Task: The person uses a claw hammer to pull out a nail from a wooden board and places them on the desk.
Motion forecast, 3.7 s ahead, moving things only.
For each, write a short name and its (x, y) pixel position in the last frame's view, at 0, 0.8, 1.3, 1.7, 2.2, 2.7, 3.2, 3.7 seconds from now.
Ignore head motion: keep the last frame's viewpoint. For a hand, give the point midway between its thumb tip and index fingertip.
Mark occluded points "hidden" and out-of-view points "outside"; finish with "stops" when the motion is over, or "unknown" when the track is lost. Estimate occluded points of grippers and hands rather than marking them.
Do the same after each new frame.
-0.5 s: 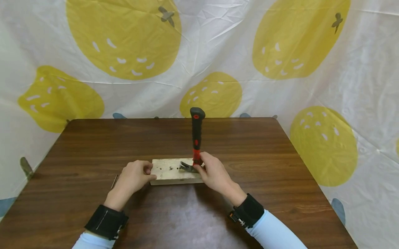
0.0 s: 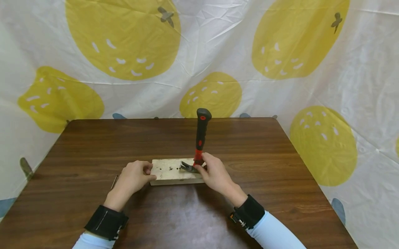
red and black claw hammer: (200, 140) (201, 141) (203, 140) (205, 139) (211, 139) (215, 140) stops

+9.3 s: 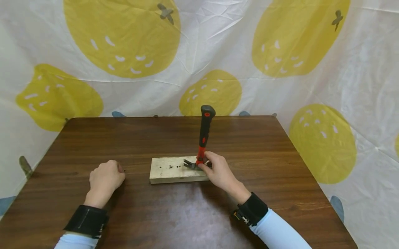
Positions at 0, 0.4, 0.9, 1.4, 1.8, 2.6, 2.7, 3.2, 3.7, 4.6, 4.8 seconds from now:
red and black claw hammer: (203, 138) (204, 139) (204, 138) (198, 138) (194, 138) (190, 139) (189, 139) (185, 138) (182, 138) (175, 140) (175, 140)
pale wooden board: (180, 169) (180, 169) (180, 169) (180, 169) (180, 169) (182, 170) (183, 169) (187, 169) stops
left hand: (125, 171) (142, 166) (152, 162) (158, 162) (157, 163) (160, 164) stops
right hand: (195, 160) (196, 160) (195, 160) (194, 159) (192, 159) (193, 159) (193, 159) (192, 159) (190, 159) stops

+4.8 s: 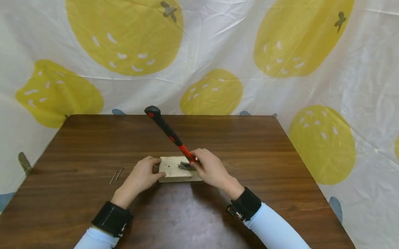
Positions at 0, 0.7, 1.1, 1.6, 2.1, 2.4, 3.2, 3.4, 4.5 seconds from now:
red and black claw hammer: (175, 138) (171, 140) (176, 139) (179, 138) (188, 136) (197, 136) (204, 134) (205, 134) (209, 131)
left hand: (163, 164) (163, 164) (162, 164) (163, 163) (163, 163) (163, 163) (163, 163) (164, 162) (174, 160)

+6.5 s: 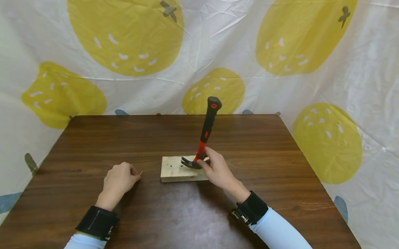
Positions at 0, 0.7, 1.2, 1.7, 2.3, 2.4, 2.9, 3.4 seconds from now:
red and black claw hammer: (206, 133) (206, 133) (207, 134) (208, 132) (206, 131) (206, 131) (201, 137) (198, 147)
thin metal nail: (140, 174) (127, 173) (121, 172) (118, 173) hidden hidden hidden hidden
left hand: (141, 174) (128, 174) (122, 172) (120, 174) (129, 167) (132, 167) (142, 166) (153, 162)

